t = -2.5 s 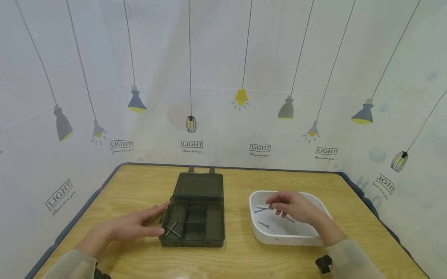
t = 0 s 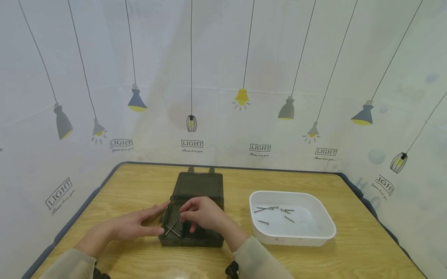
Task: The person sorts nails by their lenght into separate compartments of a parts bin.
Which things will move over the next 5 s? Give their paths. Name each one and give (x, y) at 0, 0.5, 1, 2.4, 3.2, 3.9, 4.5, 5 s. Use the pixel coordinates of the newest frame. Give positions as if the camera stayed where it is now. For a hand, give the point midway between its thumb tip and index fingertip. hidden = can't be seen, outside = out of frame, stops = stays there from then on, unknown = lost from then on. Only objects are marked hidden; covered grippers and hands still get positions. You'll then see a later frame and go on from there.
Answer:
right hand: (183, 211) (192, 206) (233, 197) (267, 208) (268, 211) (270, 211) (269, 210) (267, 202)

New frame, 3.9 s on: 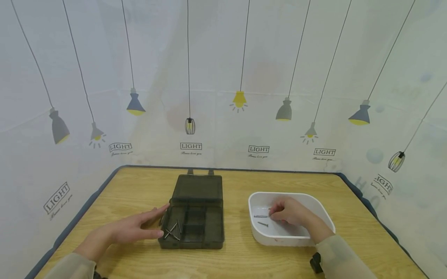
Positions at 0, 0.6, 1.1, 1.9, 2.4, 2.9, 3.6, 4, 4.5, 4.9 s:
long silver nail: (265, 208) (265, 208) (262, 206) (243, 192) (220, 197) (202, 202) (186, 210) (181, 219) (178, 227) (178, 227)
right hand: (269, 213) (269, 211) (267, 203) (247, 194) (225, 197) (207, 200) (189, 205) (184, 210) (183, 210) (199, 205)

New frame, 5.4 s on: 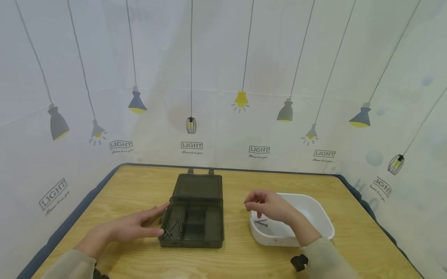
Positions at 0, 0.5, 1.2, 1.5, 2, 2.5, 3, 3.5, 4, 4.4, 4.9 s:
long silver nail: (261, 220) (261, 220) (260, 221) (260, 220) (260, 220) (261, 218) (261, 208) (261, 201) (241, 200) (211, 203) (188, 211)
right hand: (245, 202) (260, 211) (259, 217) (259, 217) (259, 218) (260, 217) (260, 207) (259, 197) (239, 194) (213, 198) (191, 204)

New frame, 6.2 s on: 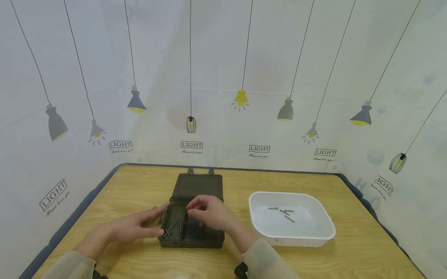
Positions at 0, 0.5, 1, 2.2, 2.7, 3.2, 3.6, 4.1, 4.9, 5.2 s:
short silver nail: (290, 219) hidden hidden hidden hidden hidden hidden (289, 216) (282, 210) (278, 207)
right hand: (190, 207) (233, 199) (261, 219) (261, 226) (271, 228) (270, 227) (282, 212) (286, 214) (278, 207) (275, 203)

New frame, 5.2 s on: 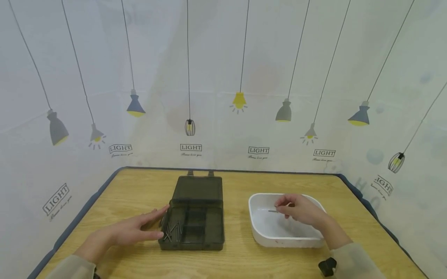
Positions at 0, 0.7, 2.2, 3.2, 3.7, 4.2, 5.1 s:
short silver nail: (278, 208) (249, 204) (215, 211) (209, 237) stops
right hand: (274, 205) (248, 199) (219, 206) (220, 207) (269, 213) (282, 228) (260, 228)

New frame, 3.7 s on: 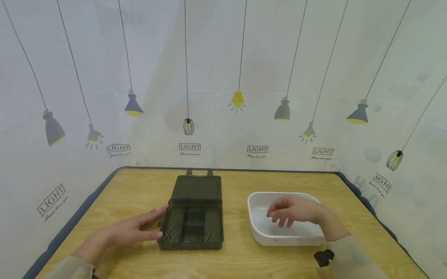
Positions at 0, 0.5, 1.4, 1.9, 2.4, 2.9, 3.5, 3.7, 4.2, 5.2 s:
short silver nail: hidden hidden hidden (258, 225) (258, 225) (257, 225) (258, 226) (258, 227) (257, 225) (240, 201)
right hand: (268, 212) (281, 227) (259, 227) (256, 223) (256, 222) (255, 221) (257, 222) (256, 223) (256, 221) (239, 197)

